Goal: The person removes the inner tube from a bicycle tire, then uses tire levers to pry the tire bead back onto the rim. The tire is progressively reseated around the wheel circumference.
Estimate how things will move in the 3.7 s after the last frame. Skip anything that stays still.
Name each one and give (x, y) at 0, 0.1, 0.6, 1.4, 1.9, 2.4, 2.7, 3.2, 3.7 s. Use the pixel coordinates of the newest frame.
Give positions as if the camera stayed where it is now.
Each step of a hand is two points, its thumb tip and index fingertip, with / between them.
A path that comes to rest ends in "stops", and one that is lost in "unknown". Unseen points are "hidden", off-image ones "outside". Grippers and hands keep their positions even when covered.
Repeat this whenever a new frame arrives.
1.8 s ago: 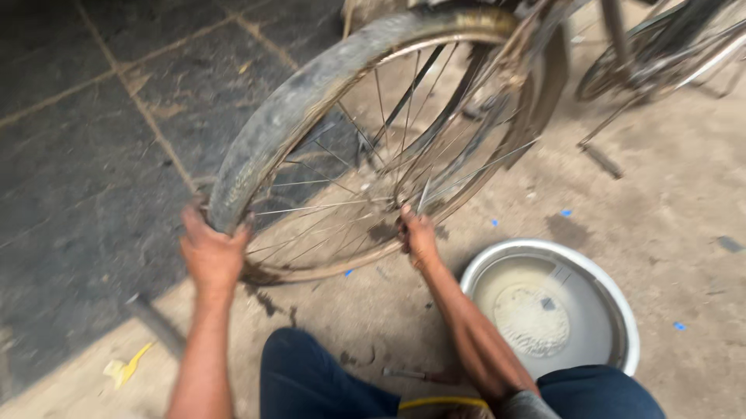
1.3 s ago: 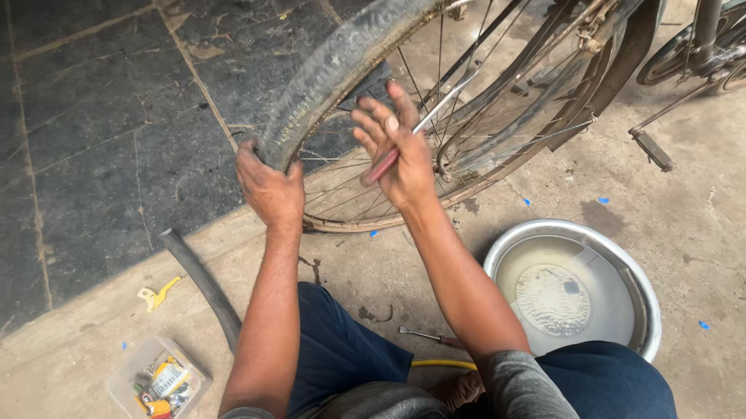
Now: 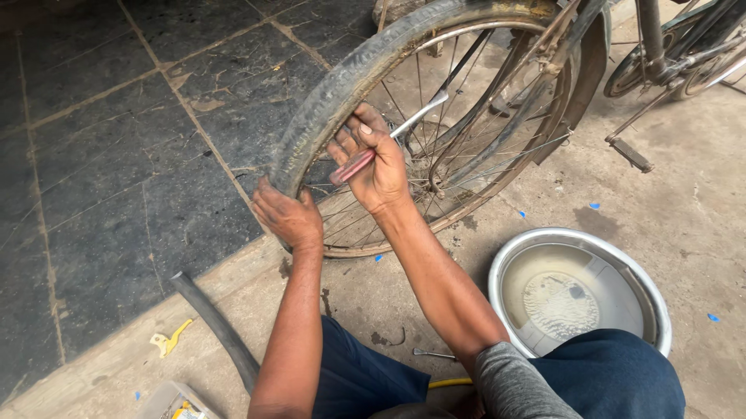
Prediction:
red-handled metal tire lever: (390, 136) (385, 128) (387, 128) (373, 165) (325, 139) (274, 118) (272, 103) (352, 182) (332, 191)
spoked bicycle wheel with worn tire: (420, 137) (419, 136) (424, 140) (426, 138) (424, 136) (429, 137) (426, 144) (419, 156) (416, 149)
left hand: (305, 191)/(260, 177) (305, 192)/(260, 178) (309, 171)/(271, 160) (301, 184)/(266, 161) (302, 174)/(271, 161) (291, 174)/(262, 157) (296, 180)/(265, 159) (294, 185)/(258, 160) (292, 188)/(255, 162)
right hand: (363, 126)/(357, 109) (358, 123)/(352, 104) (360, 124)/(353, 108) (376, 155)/(352, 160) (326, 106)/(300, 107) (274, 98)/(248, 101) (253, 101)/(227, 118) (352, 183)/(339, 189) (317, 161)/(296, 170)

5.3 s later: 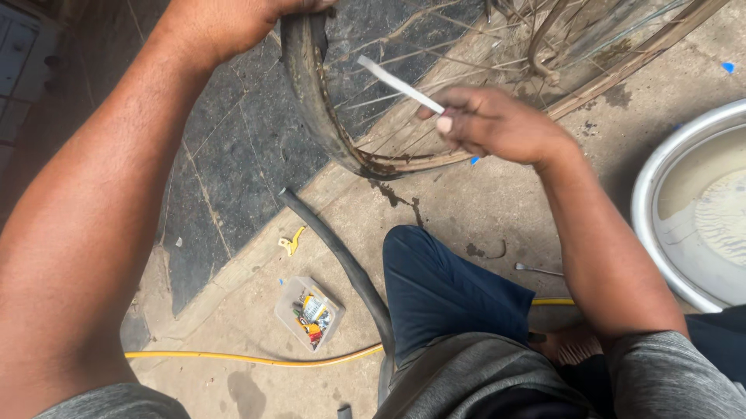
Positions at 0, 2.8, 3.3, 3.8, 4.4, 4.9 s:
red-handled metal tire lever: (436, 108) outside (476, 105) (385, 76) (369, 126) (267, 130)
spoked bicycle wheel with worn tire: (495, 41) hidden hidden hidden (440, 38) (454, 34)
right hand: (428, 122)/(414, 114) (737, 226)/outside (492, 123)/(494, 102) (399, 83)/(387, 68) (359, 138)/(352, 127) (236, 122)/(230, 135)

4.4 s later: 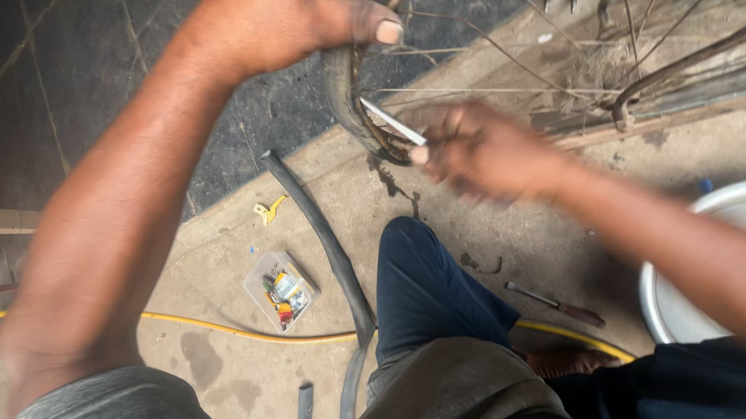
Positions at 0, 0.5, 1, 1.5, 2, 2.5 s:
red-handled metal tire lever: (416, 139) (276, 107) (300, 138) (446, 89) (401, 87) (381, 142)
spoked bicycle wheel with worn tire: (554, 58) (566, 52) (564, 63) (566, 54) (581, 45) (560, 47)
left hand: (393, 26)/(367, 18) (394, 15)/outside (343, 6)/outside (343, 9)/outside (343, 20)/(340, 13) outside
right hand: (404, 155)/(391, 131) (235, 90)/(225, 105) (292, 146)/(299, 152) (458, 106)/(452, 87) (457, 78)/(427, 67) (383, 158)/(373, 145)

